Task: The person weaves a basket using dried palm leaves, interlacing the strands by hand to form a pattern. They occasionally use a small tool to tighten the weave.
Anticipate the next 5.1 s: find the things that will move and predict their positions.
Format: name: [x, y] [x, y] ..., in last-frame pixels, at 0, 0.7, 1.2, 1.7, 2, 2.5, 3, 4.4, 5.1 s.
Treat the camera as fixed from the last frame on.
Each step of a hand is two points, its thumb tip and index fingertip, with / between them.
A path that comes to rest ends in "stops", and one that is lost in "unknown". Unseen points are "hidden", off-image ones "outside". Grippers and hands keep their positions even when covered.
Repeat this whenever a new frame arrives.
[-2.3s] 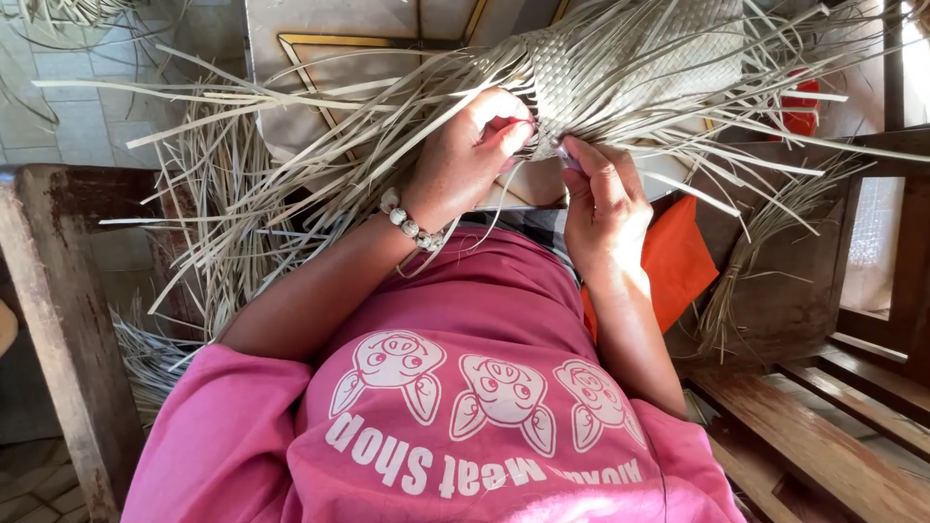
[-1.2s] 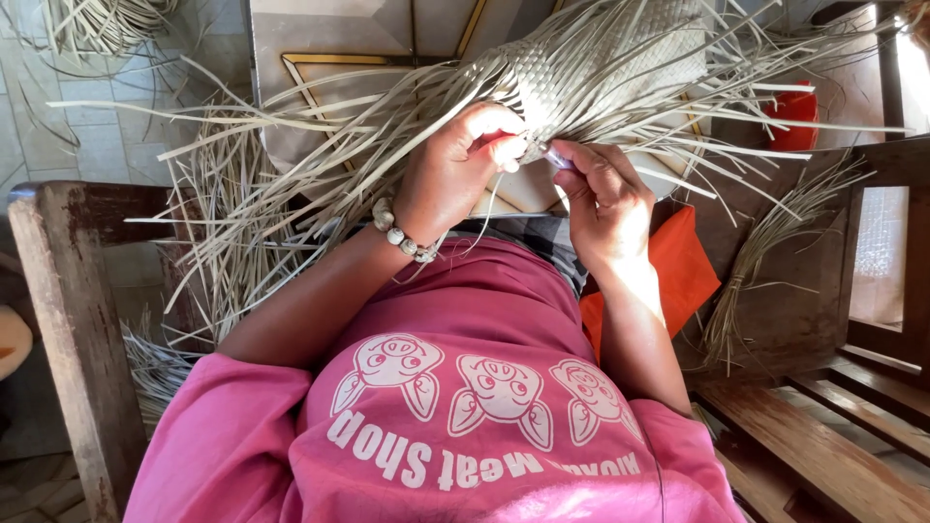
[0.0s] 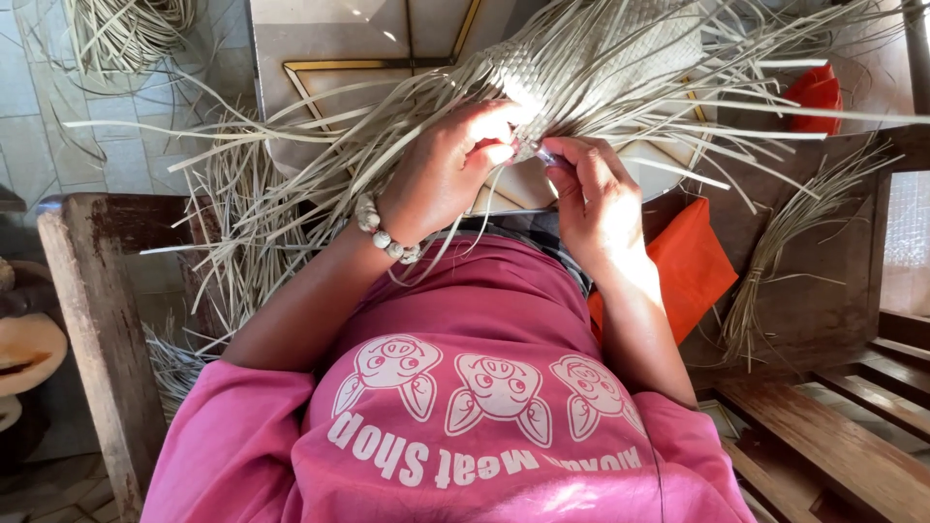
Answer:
partly woven palm leaf basket: [581, 70] [577, 74] [596, 76] [590, 70] [584, 74] [589, 80] [594, 89] [617, 104] [575, 81]
small purple weaving tool: [548, 157] [547, 155] [573, 160] [573, 165] [571, 165] [574, 175] [576, 183] hidden hidden
single dried palm leaf strand: [487, 211] [489, 213] hidden hidden hidden hidden hidden hidden [611, 189]
left hand: [519, 132]/[522, 121] [511, 144]/[515, 130] [541, 173]/[555, 168] [523, 157]/[551, 153] [504, 194]/[538, 192] [470, 159]/[505, 146] [511, 115]/[506, 134] [571, 155]/[557, 162] [523, 118]/[529, 124]
right hand: [550, 161]/[550, 141] [538, 158]/[545, 143] [552, 154]/[560, 139] [550, 158]/[557, 144] [551, 157]/[557, 143] [555, 169]/[567, 153] [554, 174]/[565, 157] [591, 196]/[577, 174] [678, 239]/[656, 196]

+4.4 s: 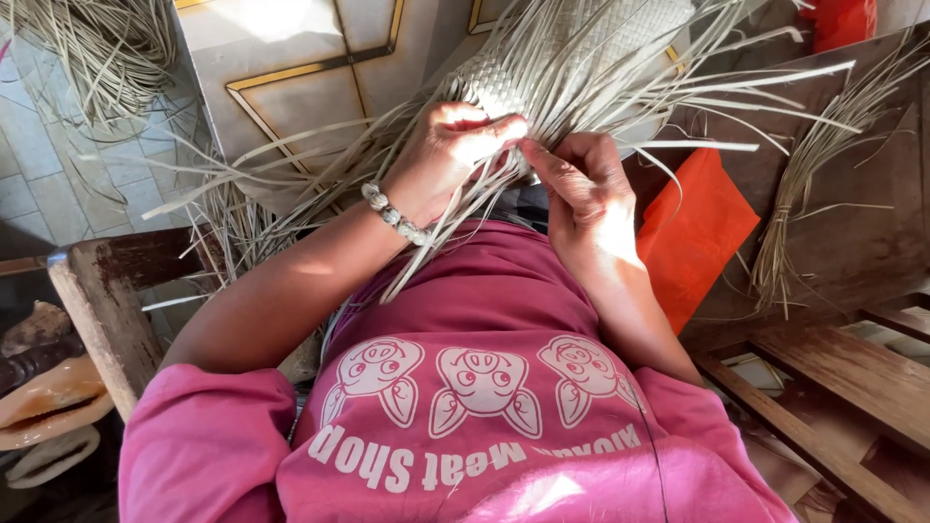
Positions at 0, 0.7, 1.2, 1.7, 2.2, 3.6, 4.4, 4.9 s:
partly woven palm leaf basket: [559, 61] [510, 45] [488, 33] [489, 28] [500, 32] [510, 35] [484, 45] [525, 58]
single dried palm leaf strand: hidden [588, 151] [653, 183] [606, 182] [502, 124] [499, 134] [469, 113] [437, 171]
left hand: [525, 125]/[514, 135] [462, 95]/[473, 100] [436, 71]/[430, 106] [415, 68]/[396, 102] [429, 118]/[450, 96] [444, 108]/[447, 100] [447, 97]/[459, 96] [452, 110]/[463, 104]
right hand: [549, 165]/[526, 145] [667, 193]/[633, 151] [766, 237]/[735, 208] [728, 215]/[747, 171] [520, 142]/[527, 121] [508, 152]/[507, 157] [448, 37]/outside [515, 163]/[511, 146]

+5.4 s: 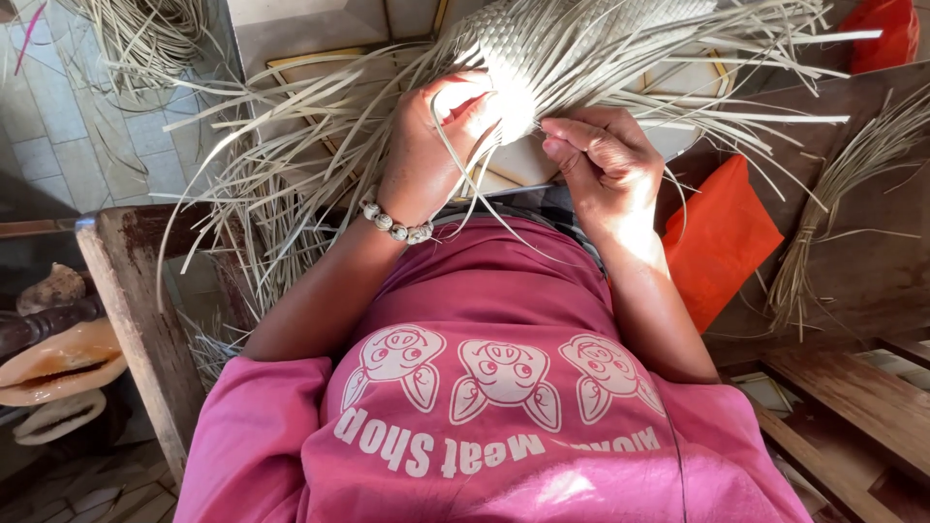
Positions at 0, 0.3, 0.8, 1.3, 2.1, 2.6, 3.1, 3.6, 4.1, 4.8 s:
partly woven palm leaf basket: [570, 51] [563, 52] [556, 48] [547, 46] [540, 44] [538, 46] [537, 47] [535, 48] [532, 49] [527, 45]
single dried palm leaf strand: [458, 163] [457, 164] [452, 161] [453, 163] [449, 168] [455, 173] [454, 170] [462, 193] [438, 179] [483, 178]
left hand: [495, 99]/[498, 91] [500, 107]/[499, 92] [499, 92]/[495, 86] [506, 102]/[493, 100] [495, 99]/[483, 88] [504, 110]/[498, 99] [499, 106]/[488, 92] [513, 122]/[491, 133] [494, 102]/[480, 84] [495, 128]/[485, 95]

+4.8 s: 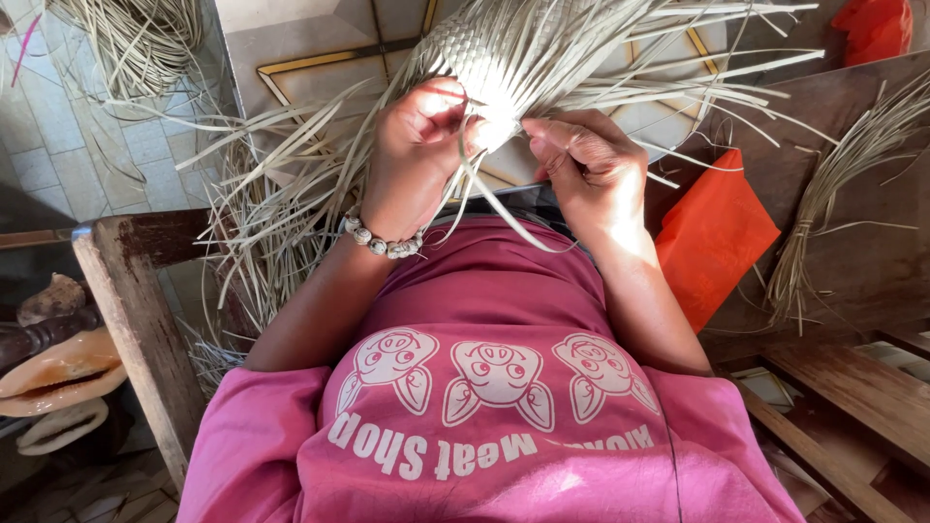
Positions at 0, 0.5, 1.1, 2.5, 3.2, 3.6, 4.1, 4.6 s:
single dried palm leaf strand: [477, 182] [450, 192] [466, 188] [457, 204] [521, 183] [515, 189] [520, 186] [529, 184]
left hand: [487, 132]/[476, 100] [489, 134]/[470, 94] [492, 129]/[464, 106] [503, 132]/[479, 115] [487, 140]/[479, 120] [492, 137]/[487, 119] [493, 127]/[475, 125] [495, 134]/[463, 150]

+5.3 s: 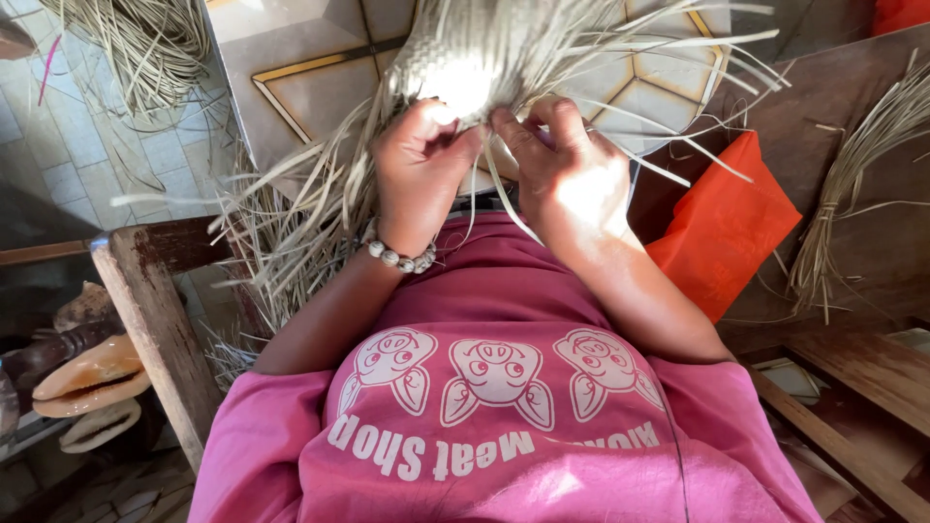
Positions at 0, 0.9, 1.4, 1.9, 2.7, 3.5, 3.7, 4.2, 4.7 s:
partly woven palm leaf basket: [487, 44] [503, 56] [491, 43] [505, 43] [523, 36] [540, 6] [540, 6] [525, 25] [504, 36]
single dried palm leaf strand: [501, 192] [429, 204] [494, 192] [486, 210] [590, 116] [507, 194] [505, 186] [474, 197] [475, 181]
left hand: [479, 128]/[457, 145] [466, 120]/[461, 149] [472, 132]/[470, 150] [465, 150]/[470, 134] [457, 181]/[441, 157] [473, 215]/[469, 217] [504, 208]/[496, 198] [469, 152]/[476, 154] [478, 141]/[481, 145]
right hand: [533, 142]/[504, 109] [507, 141]/[500, 129] [503, 130]/[502, 124] [501, 131]/[505, 117] [526, 119]/[532, 112] [542, 151]/[543, 133] [497, 185]/[504, 176] [515, 135]/[533, 103] [518, 127]/[524, 101]

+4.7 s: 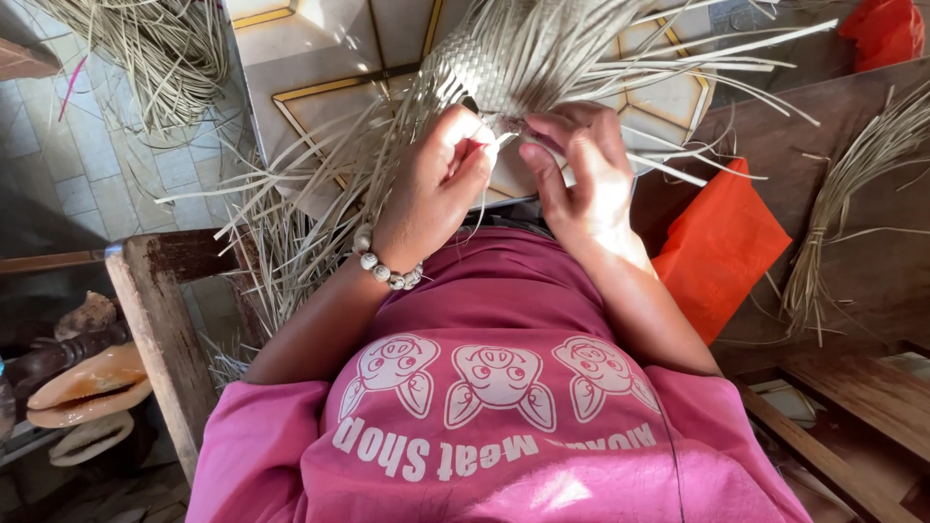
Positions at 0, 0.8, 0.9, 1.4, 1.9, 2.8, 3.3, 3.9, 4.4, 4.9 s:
partly woven palm leaf basket: [516, 58] [508, 72] [506, 71] [508, 72] [498, 79] [513, 85] [524, 87] [535, 80] [546, 80] [550, 82]
single dried palm leaf strand: [485, 189] [480, 198] [480, 197] [478, 207] [476, 218] [389, 131] [417, 125] [361, 250] [388, 202] hidden
left hand: [489, 152]/[491, 156] [474, 143]/[487, 133] [478, 139]/[487, 140] [474, 143]/[484, 141] [479, 153]/[474, 157] [491, 163]/[510, 138] [362, 87]/[380, 76] [505, 133]/[501, 154] [490, 119]/[479, 124] [528, 153]/[510, 147]
right hand: [526, 140]/[531, 117] [521, 136]/[525, 120] [525, 140]/[527, 127] [526, 143]/[517, 134] [518, 156]/[513, 146] [516, 161]/[520, 151] [532, 155]/[530, 147] [533, 157]/[535, 141] [541, 165]/[545, 158] [541, 161]/[548, 156]

